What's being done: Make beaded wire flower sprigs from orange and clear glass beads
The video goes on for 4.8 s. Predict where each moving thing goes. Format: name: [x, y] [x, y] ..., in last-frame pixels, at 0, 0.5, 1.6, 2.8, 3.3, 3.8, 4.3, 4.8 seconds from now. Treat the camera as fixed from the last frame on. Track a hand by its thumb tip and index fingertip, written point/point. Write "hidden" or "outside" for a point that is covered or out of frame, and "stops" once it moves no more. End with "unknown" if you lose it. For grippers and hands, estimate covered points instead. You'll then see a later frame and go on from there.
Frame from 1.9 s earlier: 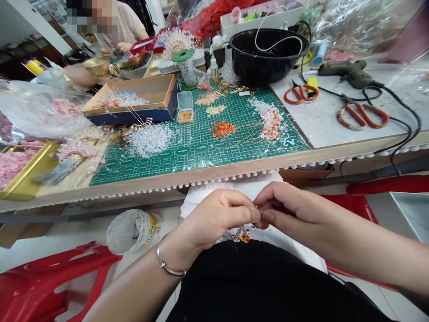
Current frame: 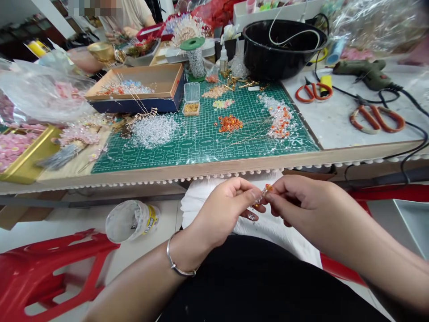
orange and clear beaded wire sprig: [261, 197] [265, 192] [280, 221] [291, 197] [290, 208] [289, 239] [273, 235] [286, 210]
left hand: [266, 190]/[261, 197] [270, 193]/[262, 200] [279, 218]/[276, 221] [294, 217]/[297, 207] [283, 203]/[257, 161] [269, 199]/[270, 165] [269, 191]/[266, 202] [284, 217]/[277, 222]
right hand: [268, 196]/[280, 212] [268, 197]/[278, 211] [272, 227]/[290, 240] [288, 191]/[311, 222] [291, 204]/[299, 232] [287, 235]/[290, 257] [268, 238]/[276, 253] [276, 207]/[284, 225]

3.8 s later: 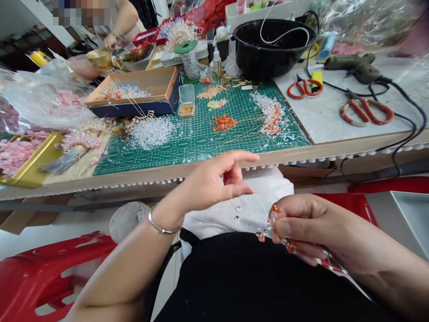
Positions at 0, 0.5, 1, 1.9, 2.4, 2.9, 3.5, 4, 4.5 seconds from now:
orange and clear beaded wire sprig: [273, 227] [261, 225] [271, 201] [267, 204] [272, 215] [267, 224] [262, 219] [264, 214] [260, 206]
left hand: [256, 191]/[258, 160] [256, 184]/[255, 194] [266, 206]/[262, 212] [260, 198]/[260, 183] [232, 186]/[239, 163] [253, 201]/[253, 213] [245, 218]/[243, 226] [243, 191]/[245, 199] [248, 197]/[252, 205]
right hand: [270, 223]/[276, 244] [256, 228]/[265, 242] [263, 199]/[272, 215] [269, 201]/[273, 220] [273, 214]/[277, 231] [267, 221]/[275, 240] [261, 214]/[266, 232] [258, 198]/[269, 216] [253, 203]/[264, 225]

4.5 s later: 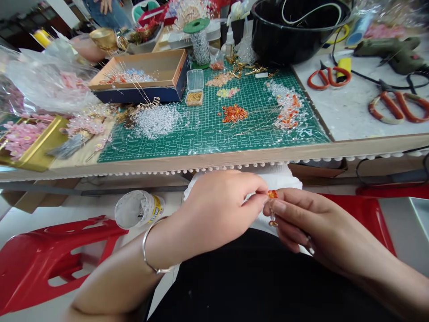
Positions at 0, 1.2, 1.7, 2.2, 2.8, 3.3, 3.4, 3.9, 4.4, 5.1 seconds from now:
orange and clear beaded wire sprig: [273, 206] [276, 186] [285, 197] [285, 196] [281, 189] [284, 178] [286, 177] [286, 179] [279, 200] [288, 198]
left hand: [259, 195]/[264, 204] [272, 206]/[270, 205] [269, 206]/[282, 203] [268, 211]/[276, 205] [273, 191]/[282, 193] [287, 210]/[284, 211] [281, 209]/[288, 202] [268, 200]/[271, 202] [261, 190]/[243, 186] [270, 202]/[275, 188]
right hand: [266, 202]/[276, 227] [274, 185]/[288, 211] [281, 191]/[281, 207] [291, 187]/[291, 202] [283, 189]/[279, 197] [289, 177]/[287, 191] [291, 173]/[290, 188] [293, 172]/[304, 197] [284, 199]/[292, 212] [292, 195]/[292, 209]

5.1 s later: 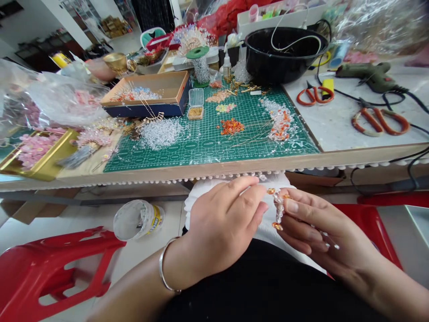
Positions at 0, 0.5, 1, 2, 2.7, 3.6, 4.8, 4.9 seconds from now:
orange and clear beaded wire sprig: [278, 203] [273, 212] [261, 211] [259, 202] [268, 192] [319, 148] [268, 108] [265, 109]
left hand: [262, 207]/[265, 194] [270, 214]/[268, 215] [262, 209]/[256, 211] [259, 195]/[252, 203] [257, 189]/[257, 196] [227, 143]/[231, 152] [255, 112]/[250, 117] [252, 106]/[248, 113]
right hand: [281, 201]/[282, 213] [276, 205]/[277, 222] [273, 210]/[278, 226] [249, 217]/[244, 189] [274, 195]/[278, 195] [322, 148]/[324, 150] [259, 113]/[258, 111] [257, 114]/[254, 112]

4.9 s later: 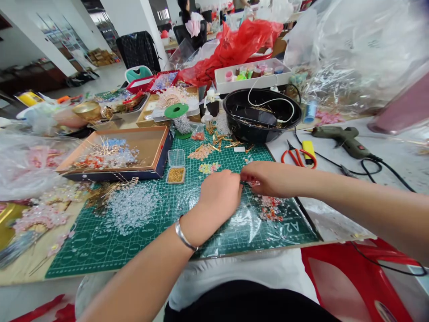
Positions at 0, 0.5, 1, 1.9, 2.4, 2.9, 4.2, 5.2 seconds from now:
left hand: [239, 185]/[236, 188] [248, 209]/[244, 209] [251, 206]/[248, 209] [254, 205]/[246, 213] [240, 242]/[233, 233] outside [170, 279]/[176, 287] [179, 178]/[176, 171]
right hand: [245, 190]/[241, 182] [244, 189]/[239, 182] [260, 174]/[249, 172] [309, 259]/[287, 245] outside outside unknown

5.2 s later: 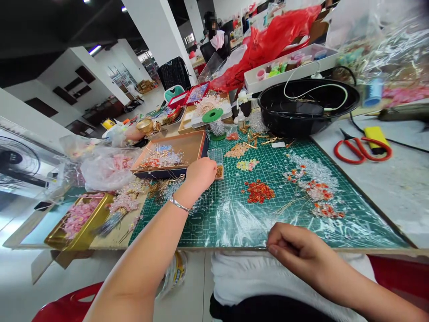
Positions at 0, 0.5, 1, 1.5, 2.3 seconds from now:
left hand: [219, 173]/[216, 167] [238, 200]/[237, 202] outside outside outside
right hand: [270, 246]/[276, 258] [305, 295]/outside unknown

